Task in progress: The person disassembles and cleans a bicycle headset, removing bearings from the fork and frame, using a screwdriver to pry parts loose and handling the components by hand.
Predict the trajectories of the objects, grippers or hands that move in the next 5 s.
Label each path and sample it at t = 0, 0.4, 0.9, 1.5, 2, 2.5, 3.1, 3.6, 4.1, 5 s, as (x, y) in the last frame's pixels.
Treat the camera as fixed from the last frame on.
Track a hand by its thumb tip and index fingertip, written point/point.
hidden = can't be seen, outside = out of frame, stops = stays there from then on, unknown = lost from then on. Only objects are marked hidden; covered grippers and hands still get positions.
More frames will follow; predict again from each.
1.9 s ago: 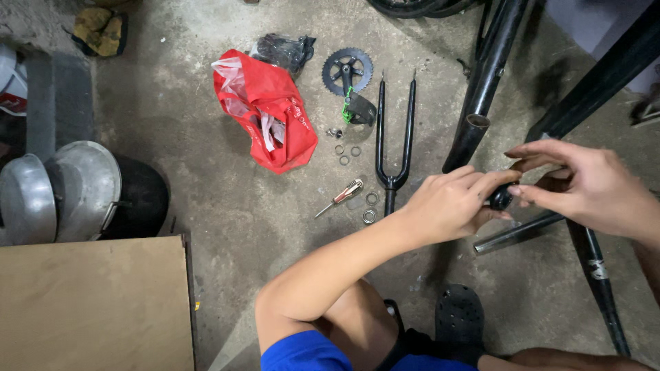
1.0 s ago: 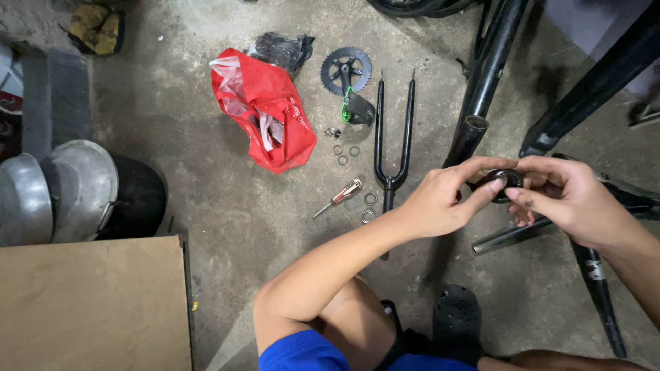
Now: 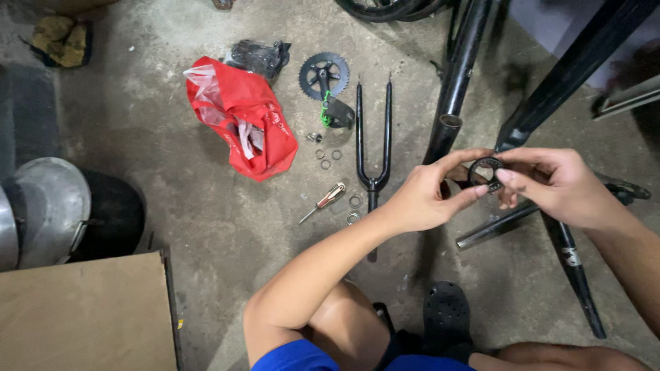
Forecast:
black headset cup: (486, 174) (481, 171) (456, 144) (448, 161) (454, 172) (463, 178) (409, 256) (405, 240) stops
caged ball bearing ring: (487, 174) (484, 170) (463, 140) (464, 155) (486, 154) (510, 142) (508, 151) (513, 168) (507, 170) (484, 209)
silver headset cup: hidden hidden hidden hidden hidden hidden (399, 211) (402, 213) (405, 216) (468, 214)
left hand: (483, 194)/(488, 151) (477, 185)/(487, 146) (465, 155)/(456, 122) (466, 171)/(459, 136) (470, 180)/(472, 143) (474, 184)/(482, 151) (412, 255)/(424, 247) (397, 217)/(406, 204) (406, 223)/(403, 207) (468, 233)/(462, 189)
right hand: (502, 178)/(491, 163) (499, 181)/(494, 153) (484, 155)/(471, 124) (479, 178)/(477, 163) (502, 159)/(496, 152) (532, 138)/(521, 139) (526, 150)/(512, 133) (531, 173)/(503, 151) (528, 172)/(499, 154) (497, 229)/(474, 198)

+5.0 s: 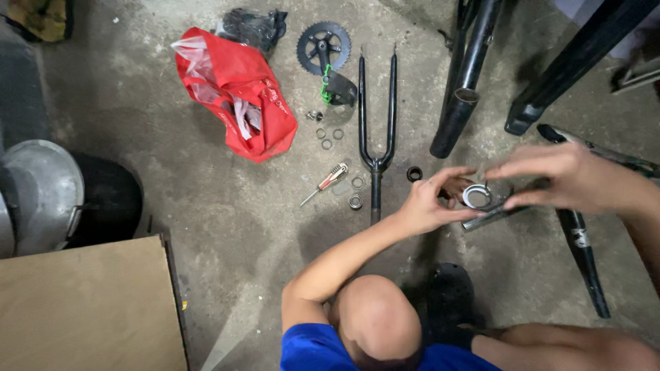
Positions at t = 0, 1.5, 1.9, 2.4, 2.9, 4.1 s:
caged ball bearing ring: (495, 191) (506, 150) (536, 142) (532, 153) (526, 133) hidden
silver headset cup: (476, 196) (488, 181) (495, 171) (525, 156) (519, 134) (458, 172)
left hand: (476, 216)/(471, 170) (483, 200)/(482, 153) (491, 187)/(499, 155) (528, 179)/(533, 139) (522, 146)/(521, 119) (463, 160)/(461, 176)
right hand: (509, 212)/(484, 180) (516, 160)/(505, 142) (536, 144)/(531, 135) (548, 156)/(538, 141) (536, 137)/(534, 133) (495, 195)/(496, 189)

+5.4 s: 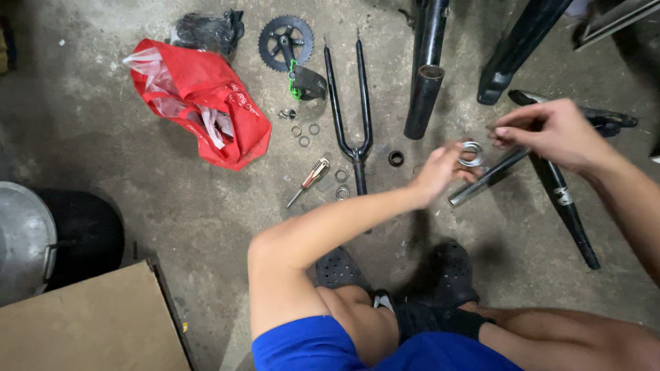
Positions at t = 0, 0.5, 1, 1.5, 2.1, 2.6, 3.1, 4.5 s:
caged ball bearing ring: (495, 134) (546, 109) (515, 116) (512, 113) (506, 115) (491, 114) (482, 86) (484, 97)
silver headset cup: (470, 155) (515, 129) (511, 117) (508, 112) (500, 112) (488, 114) (481, 89) (481, 98)
left hand: (458, 142)/(475, 149) (494, 126)/(518, 114) (492, 119)/(511, 99) (489, 118)/(505, 102) (493, 118)/(504, 99) (478, 111)/(493, 98) (461, 85)/(484, 76) (466, 93)/(484, 81)
right hand: (504, 134)/(496, 126) (563, 102)/(560, 96) (534, 102)/(535, 93) (521, 101)/(519, 92) (511, 97)/(506, 79) (497, 101)/(499, 85) (499, 74)/(495, 68) (499, 98)/(500, 99)

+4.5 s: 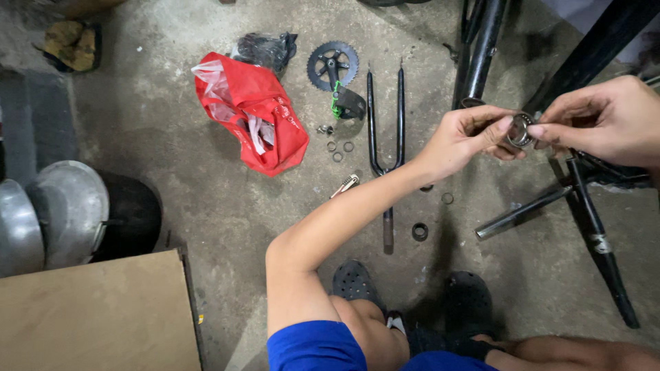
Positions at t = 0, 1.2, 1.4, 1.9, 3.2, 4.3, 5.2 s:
caged ball bearing ring: (522, 129) hidden hidden hidden hidden hidden (520, 96)
silver headset cup: (519, 130) (524, 164) (524, 158) (526, 171) (481, 181) (513, 135) (515, 98)
left hand: (505, 124)/(524, 114) (512, 145)/(530, 155) (513, 140)/(535, 146) (513, 159)/(532, 162) (480, 168)/(482, 177) (501, 140)/(516, 122) (509, 105)/(517, 88)
right hand: (537, 132)/(538, 133) (538, 158)/(532, 142) (540, 158)/(536, 130) (502, 156)/(502, 151) (484, 231)/(482, 222) (569, 122)/(570, 117) (531, 80)/(533, 71)

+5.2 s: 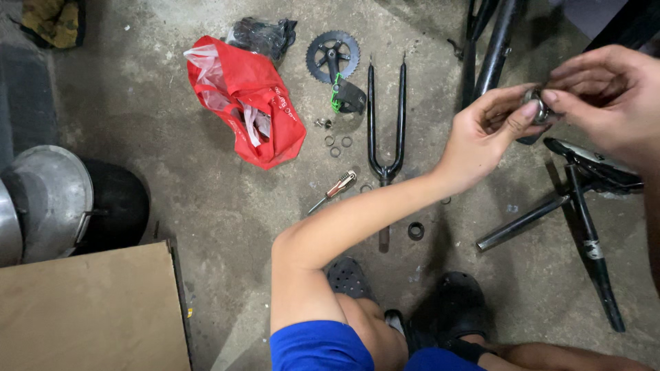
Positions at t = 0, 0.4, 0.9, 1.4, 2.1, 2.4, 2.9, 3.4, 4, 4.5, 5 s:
caged ball bearing ring: (540, 105) (539, 113) (537, 122) (536, 130) (539, 130) (539, 130) (539, 130) (540, 130) (543, 131) hidden hidden
silver headset cup: (534, 107) (537, 127) (536, 122) (531, 131) (533, 129) (533, 128) (538, 130) (535, 129) (537, 129) (539, 132) (541, 136)
left hand: (528, 114)/(535, 96) (541, 146)/(543, 118) (536, 137)/(543, 109) (524, 132)/(536, 115) (529, 135)/(538, 115) (535, 146)/(540, 121) (537, 149)/(544, 121) (530, 137)/(540, 120) (532, 138)/(541, 119) (543, 148)/(548, 119) (546, 153)/(546, 122)
right hand: (554, 90)/(556, 79) (552, 119)/(550, 110) (547, 119)/(548, 118) (545, 132)/(544, 130) (557, 131)/(551, 122) (548, 137)/(546, 122) (553, 136)/(547, 123) (552, 134)/(546, 127) (553, 134)/(550, 122) (549, 137)/(547, 129) (544, 137)/(545, 128)

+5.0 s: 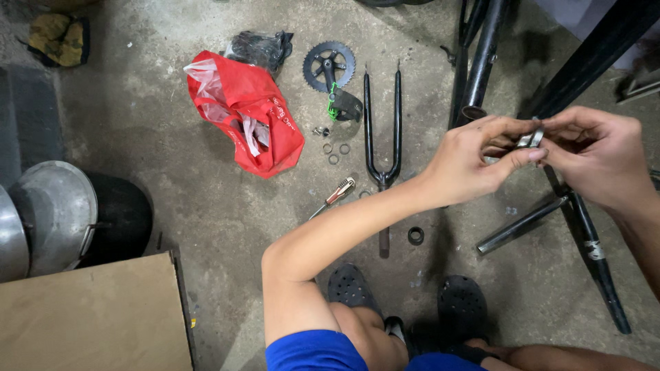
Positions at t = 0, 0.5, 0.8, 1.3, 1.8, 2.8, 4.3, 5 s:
left hand: (536, 156)/(535, 126) (531, 154)/(536, 126) (529, 147)/(532, 124) (532, 143)/(536, 120) (529, 142)/(538, 126) (541, 153)/(542, 132) (539, 156)/(541, 138) (537, 154)/(541, 138)
right hand: (536, 141)/(536, 132) (541, 143)/(538, 131) (538, 139)/(535, 125) (549, 135)/(541, 124) (552, 139)/(546, 127) (554, 150)/(545, 140) (549, 154)/(541, 145) (556, 155)/(545, 145)

